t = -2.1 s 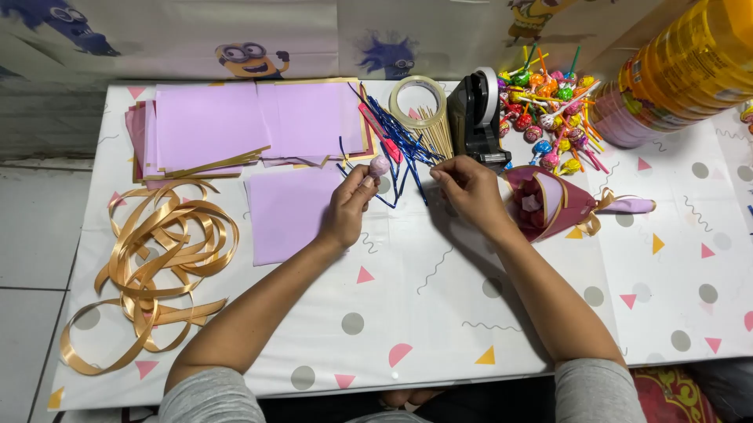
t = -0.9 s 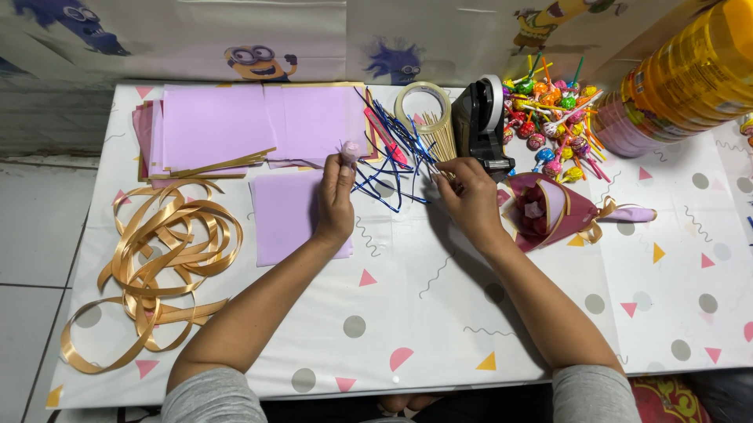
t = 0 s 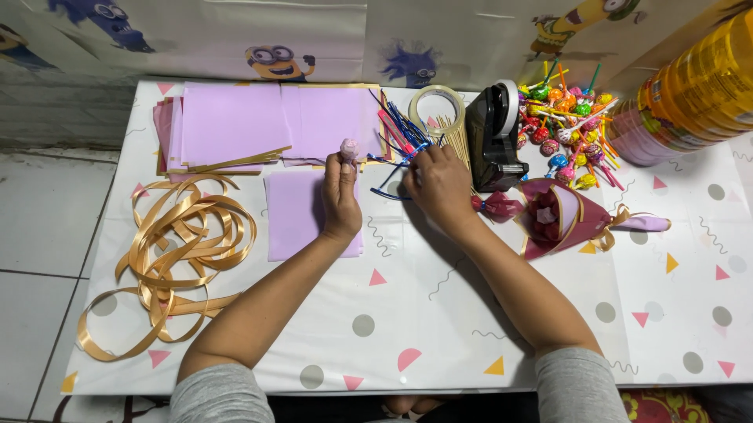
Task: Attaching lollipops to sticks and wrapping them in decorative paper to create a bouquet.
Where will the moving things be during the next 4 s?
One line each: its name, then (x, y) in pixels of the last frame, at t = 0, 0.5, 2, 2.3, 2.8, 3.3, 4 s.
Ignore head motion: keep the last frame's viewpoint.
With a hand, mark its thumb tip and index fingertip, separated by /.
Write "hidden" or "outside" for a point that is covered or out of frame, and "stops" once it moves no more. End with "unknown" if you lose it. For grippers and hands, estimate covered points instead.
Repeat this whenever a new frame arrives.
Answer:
lilac-wrapped lollipop: (349, 150) (356, 152) (389, 164) (393, 167) (388, 164) (390, 168) (417, 200)
blue twist tie: (394, 165) (443, 148) (379, 168) (386, 178) (386, 177) (373, 174) (394, 192)
left hand: (344, 166)/(357, 162) (348, 168)/(361, 167) (374, 178)/(384, 178) (376, 177)/(390, 174) (378, 176)/(383, 169) (370, 175)/(381, 182) (410, 199)/(402, 213)
right hand: (410, 173)/(416, 168) (459, 144)/(457, 138) (398, 186)/(396, 184) (399, 185)/(398, 184) (401, 189)/(401, 187) (399, 186)/(398, 185) (411, 188)/(422, 180)

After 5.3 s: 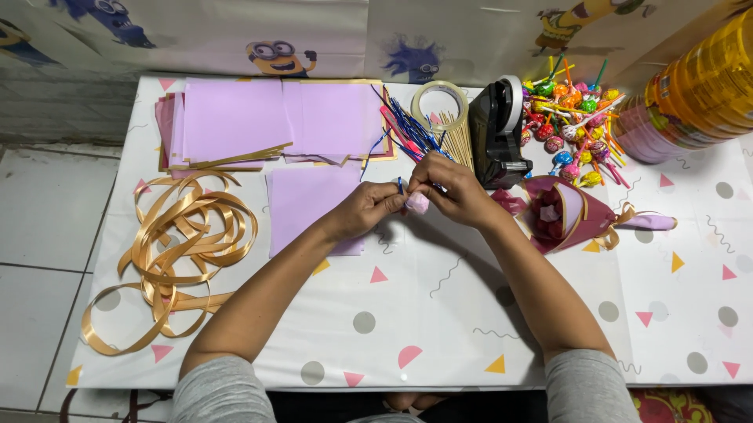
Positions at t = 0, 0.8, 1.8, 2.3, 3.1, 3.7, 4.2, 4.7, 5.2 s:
lilac-wrapped lollipop: (416, 203) (392, 203) (406, 186) (413, 169) (409, 171) (403, 171) (395, 174) (389, 184) (393, 185)
blue twist tie: (401, 186) (387, 191) (405, 183) hidden hidden hidden hidden hidden hidden
left hand: (405, 195)/(400, 215) (390, 201)/(377, 222) (400, 184)/(405, 187) (398, 176)/(402, 169) (411, 184)/(410, 167) (405, 185)/(402, 162) (409, 191)/(404, 156) (392, 181)/(396, 172) (396, 186)/(402, 167)
right hand: (411, 187)/(412, 191) (403, 206)/(402, 198) (419, 181)/(422, 186) (421, 174)/(420, 179) (417, 174)/(417, 174) (411, 179)/(408, 180) (407, 181)/(408, 181) (403, 181)/(403, 177) (397, 180)/(392, 183)

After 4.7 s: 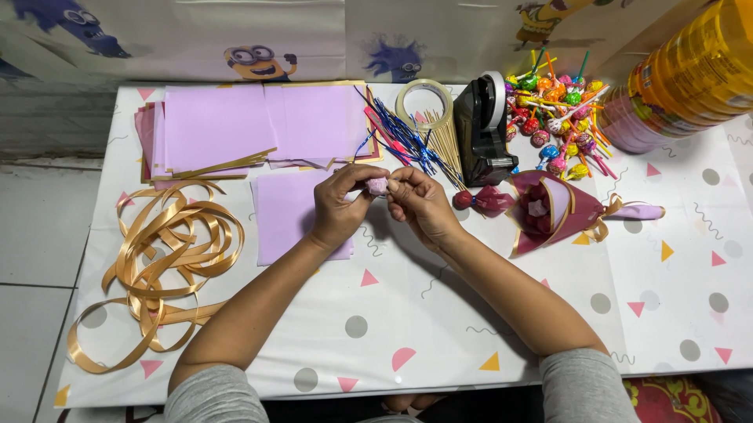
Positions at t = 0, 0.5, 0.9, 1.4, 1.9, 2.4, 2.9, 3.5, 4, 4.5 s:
lilac-wrapped lollipop: (376, 187) (380, 188) (380, 183) (395, 193) (435, 207) (437, 206) (438, 210) (437, 211) (443, 208) (460, 208)
blue twist tie: hidden hidden hidden (401, 195) (435, 207) (435, 205) (433, 209) (436, 213) (446, 208) (457, 207)
maroon-wrapped lollipop: (480, 201) (480, 201) (480, 201) (480, 201) (480, 201) (470, 197) (472, 186) (442, 195) (454, 193) (469, 191)
left hand: (379, 184)/(383, 175) (384, 189)/(389, 169) (390, 191)/(384, 152) (408, 205)/(385, 146) (393, 207)/(389, 201) (402, 209)/(410, 197) (405, 219)/(417, 205) (407, 216)/(417, 206) (395, 202)/(399, 184) (396, 202)/(402, 188)
right hand: (390, 183)/(390, 179) (385, 183)/(379, 186) (391, 185)/(386, 191) (404, 210)/(405, 200) (442, 224)/(453, 213) (492, 201)/(489, 187) (495, 190)/(489, 183) (442, 220)/(452, 185) (453, 214)/(462, 204) (502, 183)/(509, 181)

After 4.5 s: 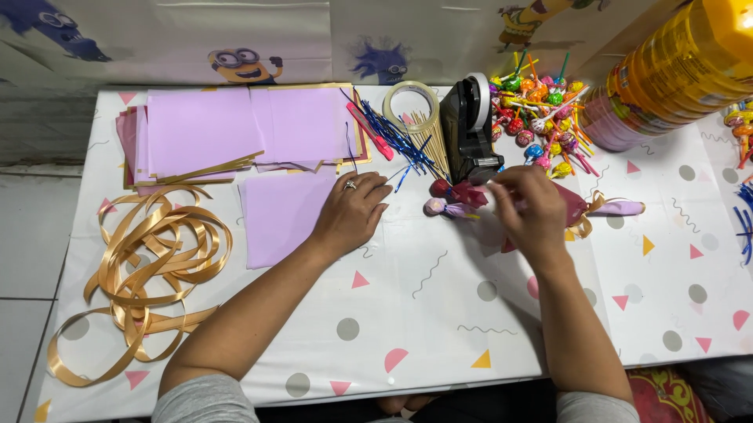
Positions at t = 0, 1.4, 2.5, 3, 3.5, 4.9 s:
maroon-wrapped lollipop: (456, 192) (456, 192) (456, 192) (448, 190) (441, 190) (456, 196)
maroon lollipop bouquet: (569, 207) (569, 207) (569, 207) (569, 207) (569, 207) (638, 179)
blue lollipop: hidden (554, 140) hidden (385, 262) stops
right hand: (489, 184)/(495, 182) (549, 144)/(552, 132) (396, 266)/(372, 256) (449, 212)/(445, 190) (448, 216)/(442, 200) (593, 183)/(599, 180)

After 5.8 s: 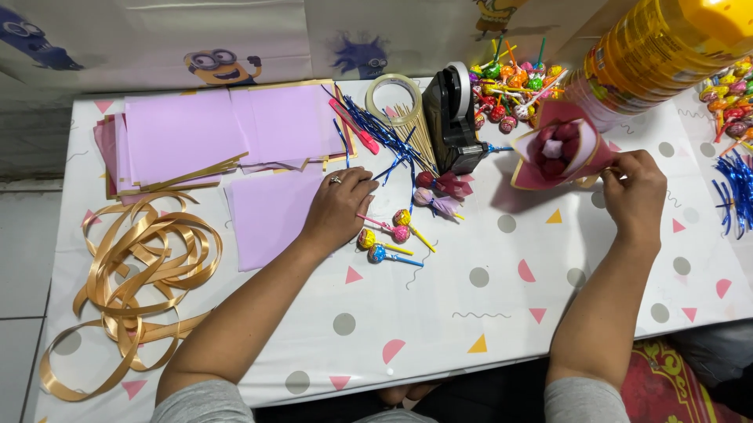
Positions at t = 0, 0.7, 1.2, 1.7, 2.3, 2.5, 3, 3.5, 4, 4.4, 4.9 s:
maroon lollipop bouquet: (565, 150) (546, 166) (544, 166) (544, 167) (534, 167) stops
yellow lollipop: (402, 217) (402, 217) (402, 217) (402, 217) (402, 217) (402, 217) (400, 220) (419, 195) (427, 188) (398, 223) (428, 190)
lilac paper sheet: (275, 217) (275, 217) (275, 217) (275, 217) (275, 217) (275, 217) (289, 223) (293, 205) (292, 199) (299, 189) (307, 181)
small stack of lilac paper: (275, 220) (275, 220) (275, 220) (275, 220) (275, 220) (275, 220) (288, 226) (291, 208) (290, 203) (289, 202) (277, 213)
left hand: (367, 197)/(377, 182) (367, 197)/(377, 182) (366, 197)/(376, 183) (367, 196)/(376, 183) (366, 186)/(374, 178) (367, 187)/(376, 181) (303, 207)/(296, 193) (322, 259)/(314, 204) (319, 229)/(318, 208) (307, 198)/(298, 188) (319, 186)/(298, 169)
right hand: (610, 172)/(606, 162) (602, 187)/(584, 152) (594, 167)/(590, 165) (587, 181)/(576, 163) (445, 208)/(444, 201) (403, 231)/(409, 222) (402, 247)/(409, 227) (431, 216)/(431, 209) (447, 199)/(444, 191) (415, 223)/(413, 221) (440, 203)/(450, 199)

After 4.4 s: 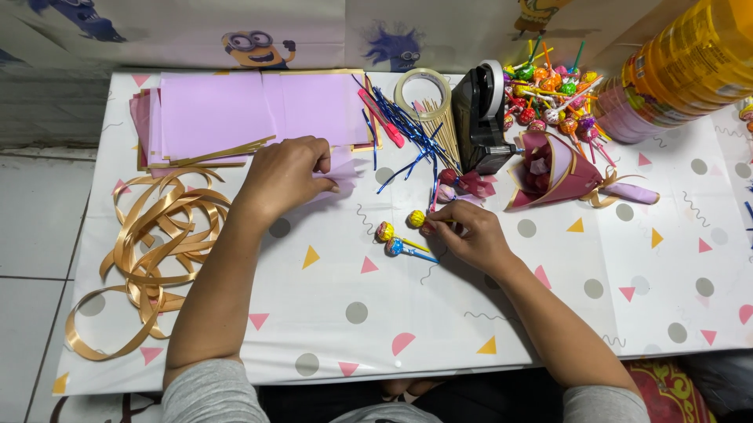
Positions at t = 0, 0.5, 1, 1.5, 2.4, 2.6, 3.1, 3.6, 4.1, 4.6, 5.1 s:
yellow lollipop: (416, 219) (448, 188) (428, 194) (425, 193) hidden hidden hidden (435, 212) stops
lilac paper sheet: (322, 176) (331, 169) (407, 163) (433, 191) (450, 243) (446, 261) (445, 259) (438, 212) stops
left hand: (330, 186)/(322, 175) (344, 174)/(324, 156) (371, 145)/(373, 147) (415, 199)/(422, 180) (427, 253)/(430, 257) (423, 287)/(429, 283) (425, 286)/(426, 277) (425, 217)/(422, 191) (420, 206)/(428, 195) (423, 211)/(428, 199) (430, 218)/(432, 196)
right hand: (434, 219)/(432, 217) (460, 202)/(471, 199) (443, 209)/(453, 208) (440, 209)/(449, 211) (427, 252)/(432, 244) (431, 273)/(436, 265) (430, 270)/(435, 262) (449, 221)/(458, 219) (448, 213)/(453, 210) stops

